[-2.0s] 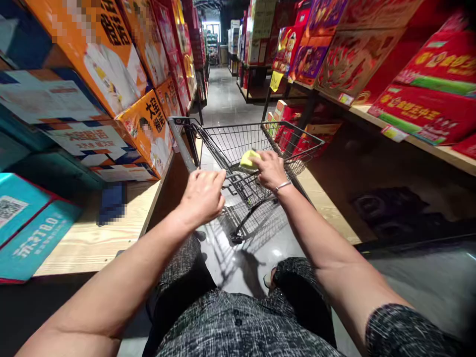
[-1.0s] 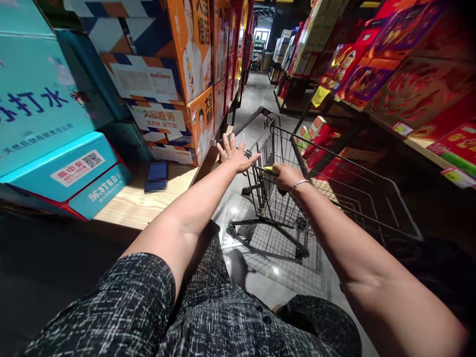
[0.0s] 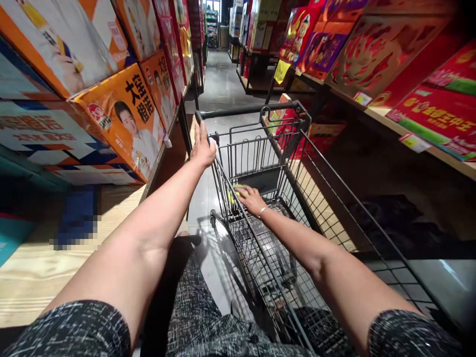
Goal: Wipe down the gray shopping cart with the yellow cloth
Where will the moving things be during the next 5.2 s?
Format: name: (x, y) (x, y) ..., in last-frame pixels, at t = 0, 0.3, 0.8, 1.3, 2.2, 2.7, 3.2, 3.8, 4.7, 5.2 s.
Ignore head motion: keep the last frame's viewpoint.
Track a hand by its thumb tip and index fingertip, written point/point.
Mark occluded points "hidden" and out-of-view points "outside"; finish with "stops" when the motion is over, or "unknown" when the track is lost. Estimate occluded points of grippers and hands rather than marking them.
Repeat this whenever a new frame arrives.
gray wire shopping cart: (286, 228) (277, 220) (275, 221) (273, 210) (278, 209) (284, 206) (289, 205) (289, 207) (284, 209) (282, 211)
yellow cloth: (237, 192) (246, 172) (251, 181) (274, 128) (283, 148) (278, 194) (232, 215) (238, 227) (252, 253) (270, 230)
left hand: (216, 145)/(205, 121) (228, 168)/(215, 142) (233, 177)/(234, 155) (229, 175)/(234, 152) (247, 187)/(250, 177) (247, 185)/(248, 175) (250, 185)/(254, 179) (251, 186)/(253, 181) (254, 185)/(250, 181) (250, 183)/(251, 179)
right hand: (244, 201)/(234, 200) (256, 179)/(245, 174) (260, 190)/(250, 183) (275, 145)/(275, 129) (281, 164)/(282, 149) (275, 203)/(276, 195) (240, 218)/(234, 216) (243, 236)/(234, 229) (262, 265)/(249, 254) (280, 240)/(272, 231)

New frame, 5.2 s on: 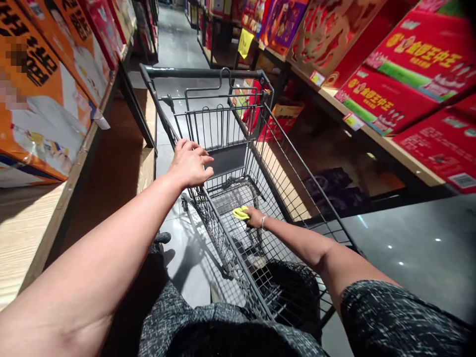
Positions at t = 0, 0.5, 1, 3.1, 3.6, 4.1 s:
gray wire shopping cart: (249, 193) (238, 186) (241, 184) (241, 165) (235, 152) (234, 144)
yellow cloth: (241, 212) (264, 127) (260, 160) hidden (274, 204) (236, 204)
left hand: (213, 167)/(216, 164) (212, 166)/(217, 164) (214, 162)/(216, 158) (240, 200)/(229, 191) (227, 177)/(214, 172) (219, 159)/(211, 156)
right hand: (251, 220)/(243, 213) (261, 138)/(260, 135) (262, 168)/(260, 167) unknown

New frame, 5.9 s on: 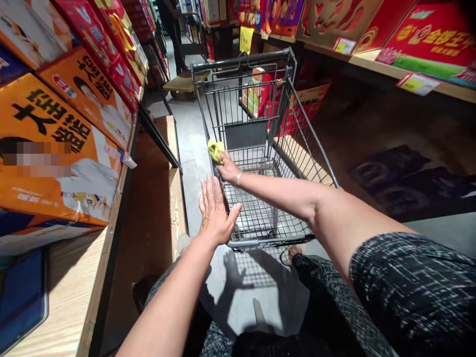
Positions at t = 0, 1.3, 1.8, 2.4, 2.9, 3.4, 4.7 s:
gray wire shopping cart: (257, 159) (256, 158) (254, 161) (265, 176) (293, 198) (309, 200) hidden
yellow cloth: (216, 151) (214, 141) (220, 166) (231, 212) (285, 239) (364, 240) (125, 347)
left hand: (236, 204)/(215, 177) (234, 204)/(214, 181) (230, 194)/(218, 176) (217, 228)/(209, 217) (256, 204)/(250, 173) (284, 212)/(276, 197) unknown
right hand: (219, 170)/(214, 156) (215, 152)/(212, 142) unknown

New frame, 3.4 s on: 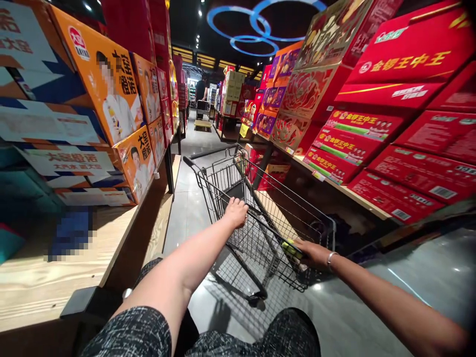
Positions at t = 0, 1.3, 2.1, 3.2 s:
gray wire shopping cart: (262, 213) hidden (256, 227) (247, 219)
yellow cloth: (292, 248) (180, 224) (209, 227) (213, 228)
right hand: (304, 262)/(288, 249) (177, 246)/(165, 232) (214, 236)/(200, 234) (219, 239)/(211, 233)

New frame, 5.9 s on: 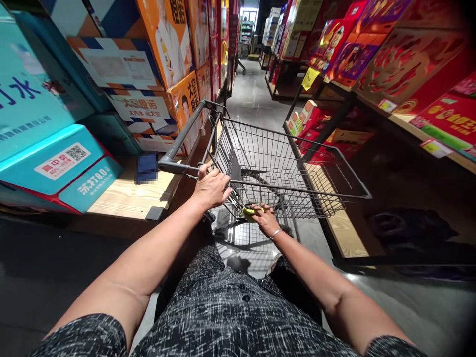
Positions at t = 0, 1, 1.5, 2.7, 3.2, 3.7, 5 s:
yellow cloth: (251, 211) (251, 186) (341, 189) (261, 210) (286, 192) hidden (293, 213)
left hand: (231, 187)/(227, 184) (240, 192)/(241, 183) (246, 198)/(246, 181) (241, 188)/(245, 180) (256, 189)/(260, 175) (263, 193)/(265, 182) (263, 184)/(264, 180)
right hand: (253, 215)/(248, 214) (257, 197)/(250, 195) (335, 204)/(332, 188) (264, 219)/(257, 213) (286, 201)/(281, 196) unknown

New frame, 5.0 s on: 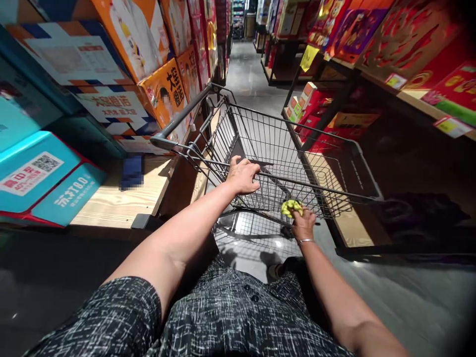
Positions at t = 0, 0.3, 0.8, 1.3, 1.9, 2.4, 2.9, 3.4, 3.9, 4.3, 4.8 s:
gray wire shopping cart: (271, 167) (272, 164) (270, 157) (272, 154) (272, 150) (269, 145) (270, 144) (273, 144) (278, 141) (281, 138) (277, 133)
yellow cloth: (291, 208) (299, 196) (297, 178) (356, 188) (349, 181) (309, 180) (289, 203) (307, 208) (336, 193) (358, 181) (326, 169)
left hand: (256, 183)/(257, 178) (263, 177)/(258, 174) (263, 174)/(258, 171) (262, 170)/(260, 167) (259, 157)/(258, 154) (289, 175)/(301, 164) (285, 175)/(297, 166) (293, 177)/(302, 169) (303, 172)/(314, 169) (301, 166)/(305, 165) (304, 177)/(316, 168)
right hand: (295, 219)/(288, 210) (302, 203)/(297, 200) (301, 195)/(295, 181) (351, 205)/(350, 188) (346, 193)/(340, 182) (309, 194)/(303, 182) (293, 209)/(287, 208) (313, 215)/(303, 211) (339, 207)/(332, 195) (348, 198)/(345, 182) (328, 187)/(322, 170)

